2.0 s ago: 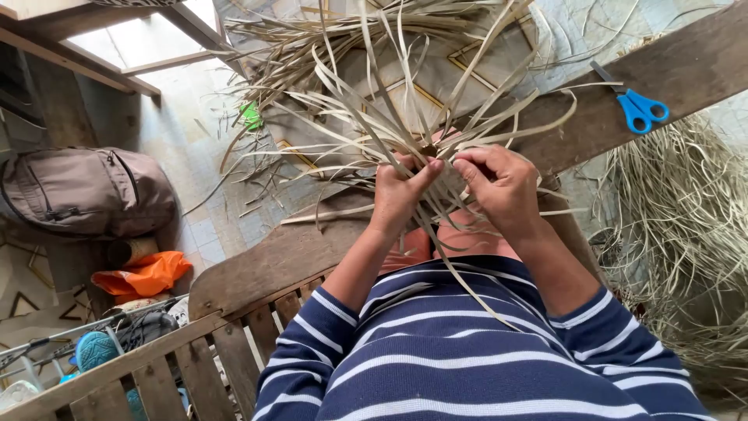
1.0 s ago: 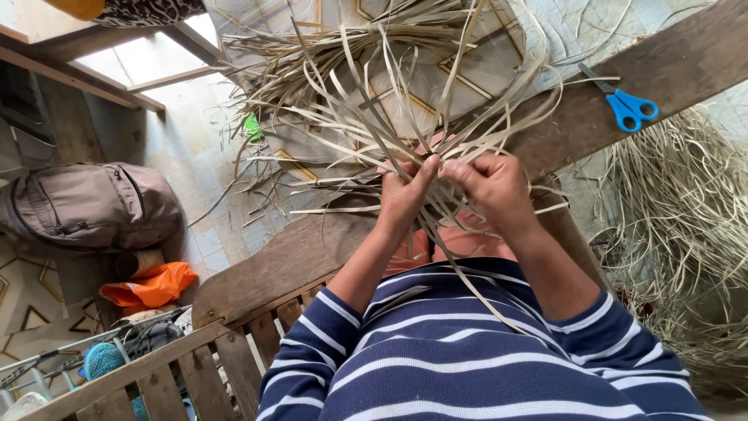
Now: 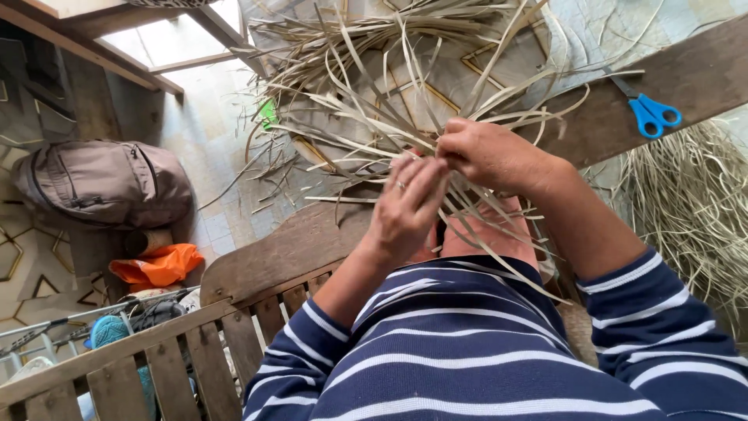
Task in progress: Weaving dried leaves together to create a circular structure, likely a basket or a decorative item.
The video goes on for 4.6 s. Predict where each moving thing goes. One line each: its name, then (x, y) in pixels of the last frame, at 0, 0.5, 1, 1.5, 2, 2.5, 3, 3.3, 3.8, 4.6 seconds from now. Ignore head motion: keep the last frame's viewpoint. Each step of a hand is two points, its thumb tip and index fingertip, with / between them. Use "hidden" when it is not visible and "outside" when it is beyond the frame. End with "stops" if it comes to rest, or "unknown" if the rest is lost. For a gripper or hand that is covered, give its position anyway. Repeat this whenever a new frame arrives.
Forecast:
partly woven dried-leaf basket: (430, 158) (437, 162) (444, 164) (449, 172) (455, 159) (448, 175) (431, 165) (442, 156) (456, 157) (458, 154)
left hand: (442, 184)/(456, 174) (318, 137)/(324, 134) (425, 187)/(415, 183) (436, 187)/(430, 193) (451, 182)/(446, 178) (430, 189)/(429, 191) (433, 191)/(422, 191) (435, 178)/(436, 176) (390, 140)/(393, 135) (457, 180)/(451, 183)
right hand: (443, 160)/(447, 157) (443, 162)/(455, 157) (460, 131)/(467, 133) (459, 166)/(448, 149) (473, 169)/(478, 159) (462, 198)/(466, 198) (446, 176)/(437, 177) (442, 174)/(454, 171) (463, 154)/(472, 164) (475, 168)/(474, 148)

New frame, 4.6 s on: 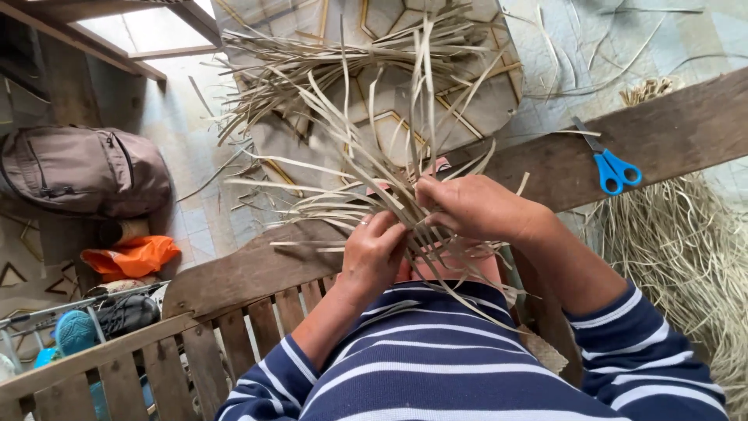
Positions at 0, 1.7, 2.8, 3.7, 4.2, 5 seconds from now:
partly woven dried-leaf basket: (414, 205) (410, 216) (397, 226) (398, 231) (388, 234) (396, 219)
right hand: (429, 221)/(430, 200) (423, 230)/(421, 221) (416, 233)/(418, 227) (419, 232)/(418, 225) (406, 231)/(394, 213) (406, 212)/(404, 209)

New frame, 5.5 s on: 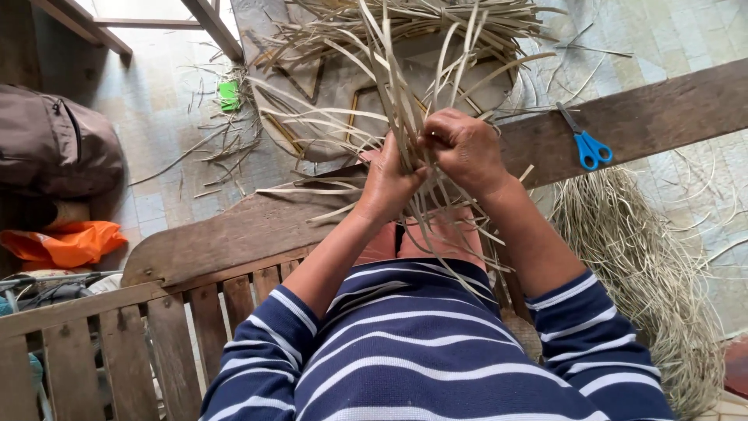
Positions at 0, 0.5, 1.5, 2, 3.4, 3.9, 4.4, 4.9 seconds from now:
partly woven dried-leaf basket: (421, 164) (438, 169) (467, 181) (457, 172) (440, 160) (427, 166) (434, 170) (445, 175)
left hand: (429, 171)/(415, 136) (442, 178)/(429, 149) (453, 187)/(455, 184) (453, 190)/(446, 184) (454, 186)/(434, 174) (413, 180)/(413, 176) (425, 191)/(425, 186) (431, 205)/(433, 203)
right hand: (425, 140)/(420, 139) (450, 197)/(456, 199) (468, 198)/(461, 203) (465, 171)/(471, 164) (454, 154)/(455, 152) (443, 174)/(438, 158) (445, 172)/(452, 174) (481, 181)/(477, 161)

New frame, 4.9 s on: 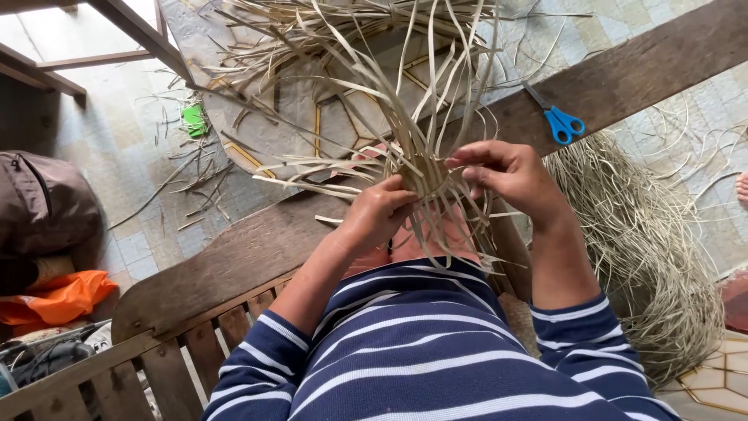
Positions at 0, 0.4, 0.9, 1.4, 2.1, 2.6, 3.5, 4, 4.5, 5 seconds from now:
left hand: (415, 206)/(418, 204) (422, 205)/(423, 208) (423, 200)/(426, 204) (426, 195)/(418, 202) (427, 202)/(426, 200) (426, 194)/(425, 192) (422, 190)/(425, 187) (421, 190)/(423, 187) (419, 193)/(421, 189) (405, 182)/(412, 190)
right hand: (461, 176)/(453, 157) (428, 191)/(426, 184) (426, 172)/(431, 163) (433, 180)/(428, 178) (423, 178)/(425, 178) (438, 201)/(432, 200) (429, 205)/(441, 207) (418, 201)/(425, 203) stops

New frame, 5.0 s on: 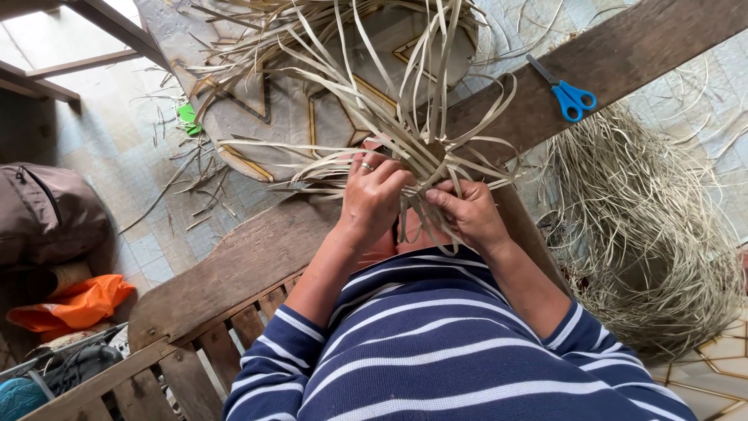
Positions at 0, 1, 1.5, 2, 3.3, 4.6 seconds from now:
partly woven dried-leaf basket: (425, 163) (415, 148) (419, 150) (416, 143) (428, 158) (406, 162)
left hand: (405, 176)/(413, 184) (406, 170)/(407, 165) (409, 173)/(409, 168) (409, 171)/(409, 164) (410, 179)/(415, 174) (399, 182)/(400, 177)
right hand: (424, 194)/(430, 198) (561, 267)/(483, 252) (469, 178)/(484, 172) (573, 165)/(580, 174) (446, 162)/(446, 154) (436, 192)/(437, 186)

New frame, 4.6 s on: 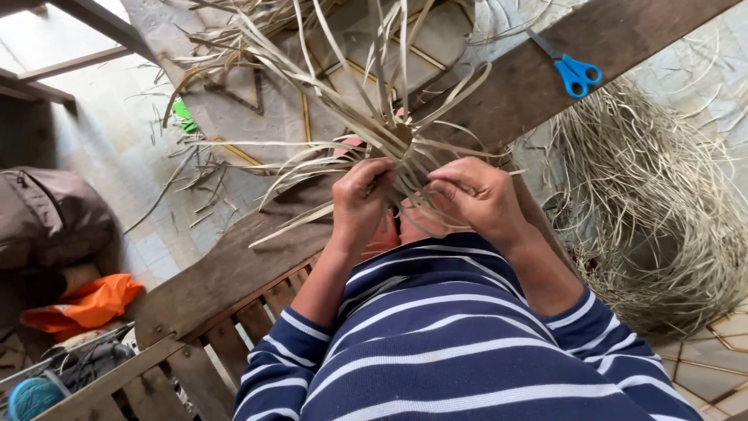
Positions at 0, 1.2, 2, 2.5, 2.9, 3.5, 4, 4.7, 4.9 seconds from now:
partly woven dried-leaf basket: (400, 150) (385, 152) (389, 147) (398, 155) (400, 155) (387, 150) (381, 150) (386, 148) (392, 150)
right hand: (431, 180)/(432, 174) (384, 167)/(386, 157) (409, 200)/(416, 192) (405, 215)/(411, 203) (409, 193)/(406, 184) (379, 159)/(389, 156) (378, 185)/(390, 169) (403, 179)/(409, 174) (414, 185)/(420, 179)

